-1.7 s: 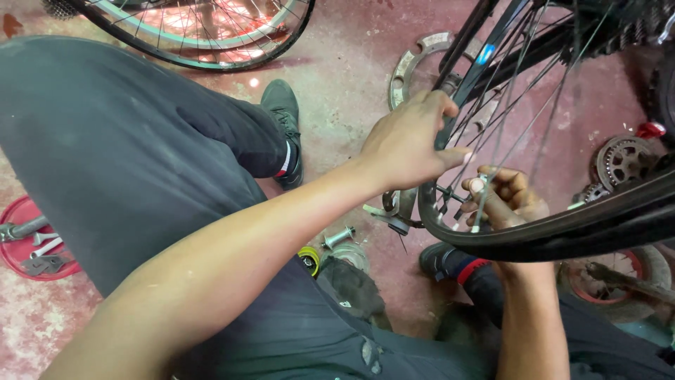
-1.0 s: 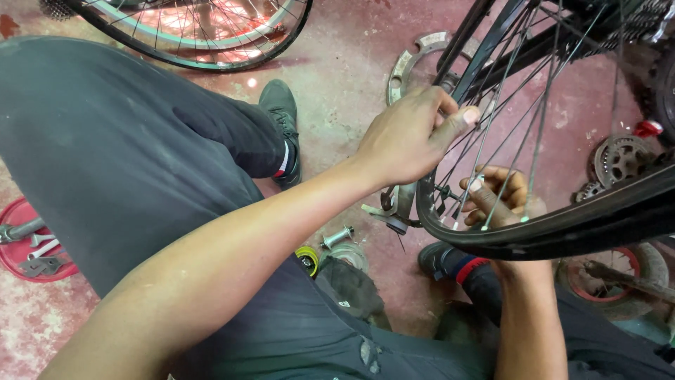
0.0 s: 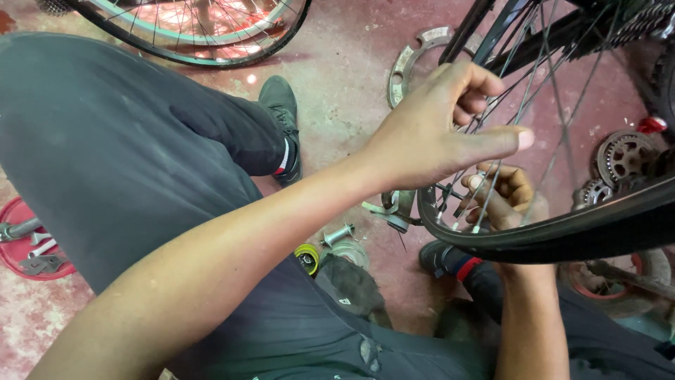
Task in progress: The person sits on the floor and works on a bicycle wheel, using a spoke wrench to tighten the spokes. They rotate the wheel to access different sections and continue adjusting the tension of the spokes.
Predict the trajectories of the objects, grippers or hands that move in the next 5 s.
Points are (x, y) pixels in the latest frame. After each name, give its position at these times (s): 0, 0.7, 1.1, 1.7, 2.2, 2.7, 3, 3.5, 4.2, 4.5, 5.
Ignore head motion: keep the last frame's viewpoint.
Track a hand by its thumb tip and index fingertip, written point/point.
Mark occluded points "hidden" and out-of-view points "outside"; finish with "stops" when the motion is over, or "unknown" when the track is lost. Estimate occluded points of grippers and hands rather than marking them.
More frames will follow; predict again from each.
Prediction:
black spoked bicycle wheel: (559, 111) (562, 110) (557, 109) (556, 108) (555, 103) (555, 102) (557, 103) (554, 103) (562, 98) (561, 94) (557, 102)
round metal spoke wrench: (480, 178) (479, 177) (476, 177) (474, 177) (471, 176) (471, 177) (475, 179) (470, 177) (469, 175) (474, 171) (500, 171)
left hand: (518, 144)/(494, 102) (451, 136)/(449, 136) (454, 120)/(452, 124) (465, 148)/(455, 111) (449, 138)/(449, 135) (443, 134)/(454, 131) (440, 131)/(454, 131) (445, 133)/(449, 123) (446, 150)/(451, 132) (449, 154)/(451, 148) (449, 160)/(451, 150)
right hand: (476, 185)/(484, 170) (471, 179)/(484, 171) (470, 181)/(482, 170) (468, 180)/(480, 171) (469, 178)/(480, 169) (468, 178)/(477, 169) (469, 179)/(479, 169) (468, 180)/(477, 171) (460, 180)/(474, 166) (471, 177)/(480, 163) (524, 173)/(517, 152)

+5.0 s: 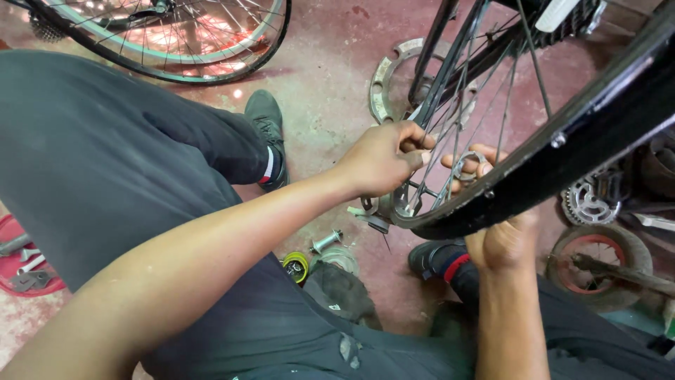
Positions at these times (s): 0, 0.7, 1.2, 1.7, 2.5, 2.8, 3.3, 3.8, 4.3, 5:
black spoked bicycle wheel: (517, 100) (512, 104) (505, 104) (496, 108) (489, 106) (490, 105) stops
round metal spoke wrench: (468, 166) (439, 182) (421, 187) (420, 187) (424, 190) (424, 188) (417, 189) (438, 177) (418, 197) (420, 195)
right hand: (489, 166)/(483, 148) (437, 189)/(443, 165) (425, 188)/(431, 176) (425, 192)/(426, 173) (431, 190)/(431, 175) (426, 191)/(426, 175) (416, 188)/(426, 171) (435, 185)/(444, 166) (419, 186)/(437, 172) (415, 183)/(428, 176)

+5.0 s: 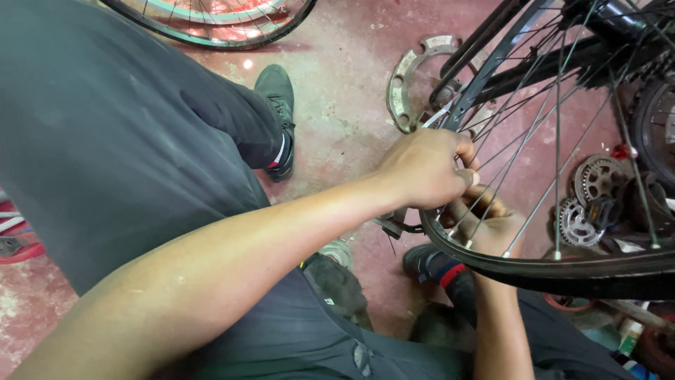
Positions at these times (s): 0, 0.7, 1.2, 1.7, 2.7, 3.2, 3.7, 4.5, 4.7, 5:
round metal spoke wrench: (447, 212) (447, 213) (445, 214) (452, 209) (459, 204) (472, 197) (485, 190) (480, 193) (478, 198) hidden
left hand: (470, 178)/(466, 179) (468, 179)/(466, 182) (473, 177)/(468, 180) (474, 182)/(469, 183) (479, 175)/(473, 176) (548, 167)/(500, 191) (513, 122)/(493, 139) (549, 141)/(578, 119) (551, 146)/(577, 83) (540, 153)/(559, 129)
right hand: (445, 199)/(458, 193) (449, 200)/(470, 191) (442, 202)/(463, 192) (448, 206)/(461, 192) (448, 218)/(464, 196) (488, 195)/(500, 184) (479, 196)/(493, 178) (476, 200)/(493, 182) (474, 199)/(488, 185) (475, 200)/(488, 179)

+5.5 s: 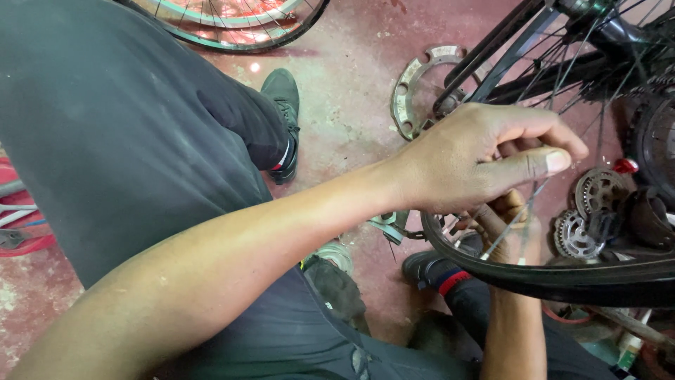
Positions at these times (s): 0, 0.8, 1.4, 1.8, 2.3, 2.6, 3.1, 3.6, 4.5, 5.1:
round metal spoke wrench: hidden hidden (490, 194) (488, 192) (486, 195) (486, 193) (484, 196) (482, 194) (476, 198) (475, 194)
left hand: (556, 164)/(575, 160) (570, 153)/(594, 138) (498, 138)/(477, 160) (482, 147)/(467, 162) (483, 158)/(470, 176) (498, 142)/(486, 173) (513, 163)/(494, 162) (468, 167)/(472, 169) (491, 173)/(481, 175) (478, 175)/(471, 175)
right hand: (476, 204)/(483, 189) (471, 208)/(478, 190) (486, 198)/(497, 189) (484, 196)/(495, 187) (480, 194)/(492, 186) (479, 195)/(492, 187) (477, 196)/(491, 188) (476, 195)/(489, 186) stops

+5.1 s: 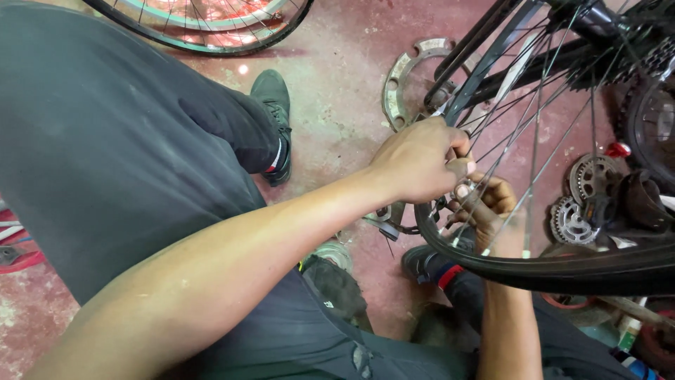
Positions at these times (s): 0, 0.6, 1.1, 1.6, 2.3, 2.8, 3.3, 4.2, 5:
round metal spoke wrench: (464, 188) (445, 206) (444, 208) (444, 208) (444, 207) (445, 209) (446, 210) (465, 192) (448, 200)
left hand: (463, 169)/(457, 169) (477, 175)/(463, 177) (477, 175)/(463, 179) (480, 175)/(465, 179) (479, 177)/(465, 181) (475, 175)/(465, 179) (477, 177)/(465, 181) (463, 152)/(461, 147) (468, 171)/(468, 172)
right hand: (462, 189)/(475, 178) (446, 196)/(458, 187) (440, 193)/(459, 188) (443, 196)/(462, 191) (431, 189)/(453, 184) (437, 192)/(451, 190) (440, 192)/(448, 197) (461, 187)/(473, 184) (449, 196)/(462, 189)

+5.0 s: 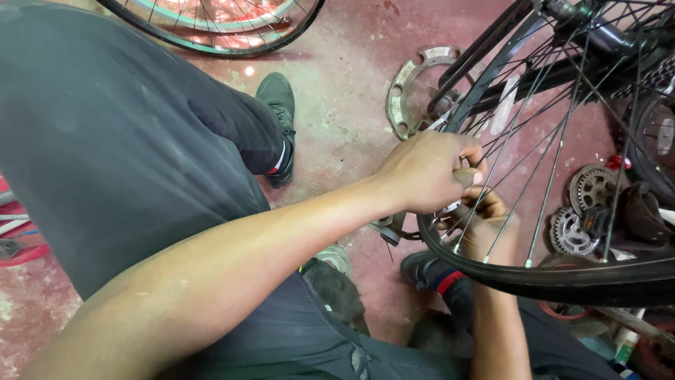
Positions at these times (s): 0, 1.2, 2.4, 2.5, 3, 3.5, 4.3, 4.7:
left hand: (473, 179)/(472, 181) (473, 177)/(471, 181) (479, 184)/(474, 189) (479, 184)/(474, 189) (481, 182)/(478, 187) (477, 182)/(475, 187) (499, 149)/(486, 183) (459, 169)/(460, 166)

